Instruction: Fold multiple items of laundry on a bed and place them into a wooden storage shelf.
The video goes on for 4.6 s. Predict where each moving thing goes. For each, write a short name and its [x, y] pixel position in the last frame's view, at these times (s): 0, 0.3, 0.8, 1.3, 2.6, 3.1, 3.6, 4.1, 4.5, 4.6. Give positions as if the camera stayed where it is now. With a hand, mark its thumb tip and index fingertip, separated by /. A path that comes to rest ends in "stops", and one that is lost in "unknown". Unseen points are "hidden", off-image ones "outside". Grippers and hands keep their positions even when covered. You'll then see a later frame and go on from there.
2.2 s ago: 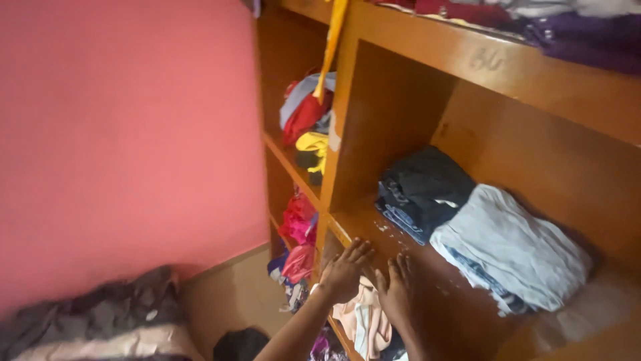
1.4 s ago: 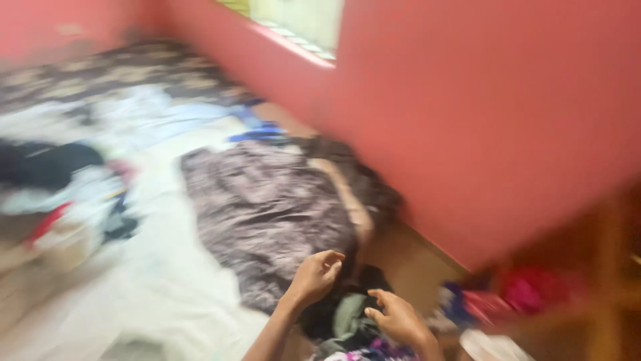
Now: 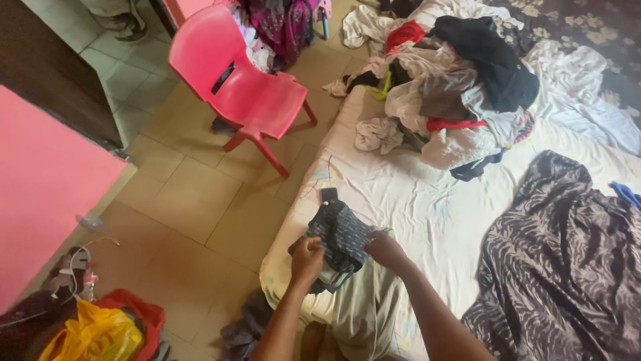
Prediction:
folded clothes stack with dark patterned shorts on top: [338, 241] [338, 241] [340, 245] [344, 250] [349, 269] [361, 267] [386, 254] [408, 210] [484, 244] [516, 268]
left hand: [321, 245]/[320, 237] [331, 256]/[323, 253] [344, 249]/[316, 257] [342, 254]/[315, 258] [294, 259]/[311, 259] [310, 234]/[331, 235] [325, 231]/[344, 227] [328, 241]/[348, 238] [339, 257]/[364, 256] [350, 268]/[375, 268]
right hand: [365, 246]/[368, 235] [354, 237]/[361, 224] [351, 237]/[369, 226] [347, 246]/[365, 222] [366, 270]/[364, 253] [383, 255]/[379, 247] [404, 252]/[403, 239] [440, 206]/[449, 200] [525, 256]/[552, 231] [514, 292]/[541, 252]

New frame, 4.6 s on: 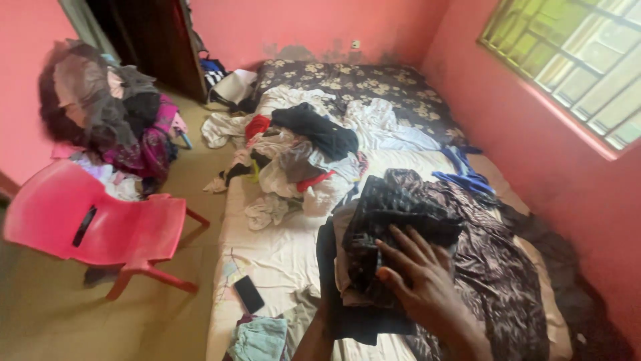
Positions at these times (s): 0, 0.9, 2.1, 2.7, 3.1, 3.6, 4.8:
folded clothes stack with dark patterned shorts on top: [389, 256] outside hidden hidden hidden hidden hidden
left hand: [299, 334]/[317, 320] outside outside unknown
right hand: [384, 271]/[383, 240] outside unknown

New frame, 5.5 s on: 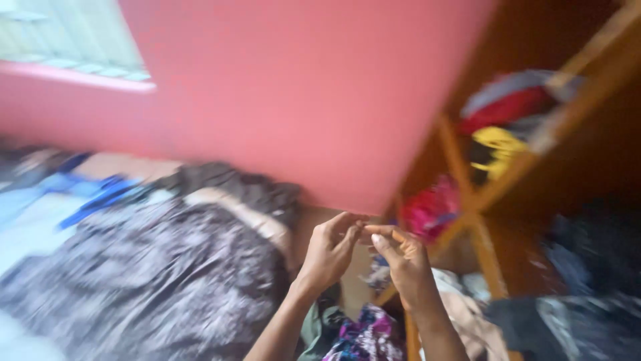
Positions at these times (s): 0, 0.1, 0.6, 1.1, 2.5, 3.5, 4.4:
left hand: [359, 225]/[366, 221] [306, 238]/[314, 231] outside outside outside outside outside
right hand: [376, 237]/[366, 231] [329, 244]/[317, 238] outside outside outside outside outside

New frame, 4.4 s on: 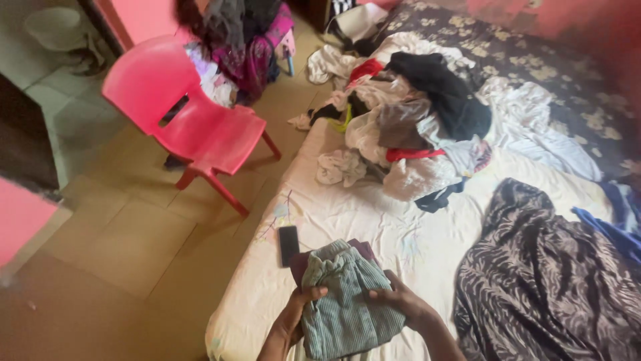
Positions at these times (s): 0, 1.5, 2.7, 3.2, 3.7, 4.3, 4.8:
folded clothes stack with pale green striped shorts on top: [346, 299] outside hidden hidden hidden hidden hidden
left hand: [324, 291]/[333, 282] outside unknown

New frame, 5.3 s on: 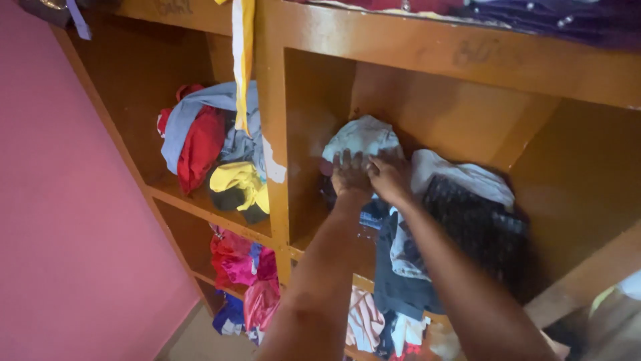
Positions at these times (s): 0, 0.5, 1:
folded clothes stack with dark patterned shorts on top: [456, 246] [446, 234] [452, 231]
left hand: [374, 182]/[369, 156] [404, 211]/[369, 207] [423, 211]/[421, 221]
right hand: [372, 165]/[374, 159] [454, 223]/[478, 209] [430, 273]/[451, 211]

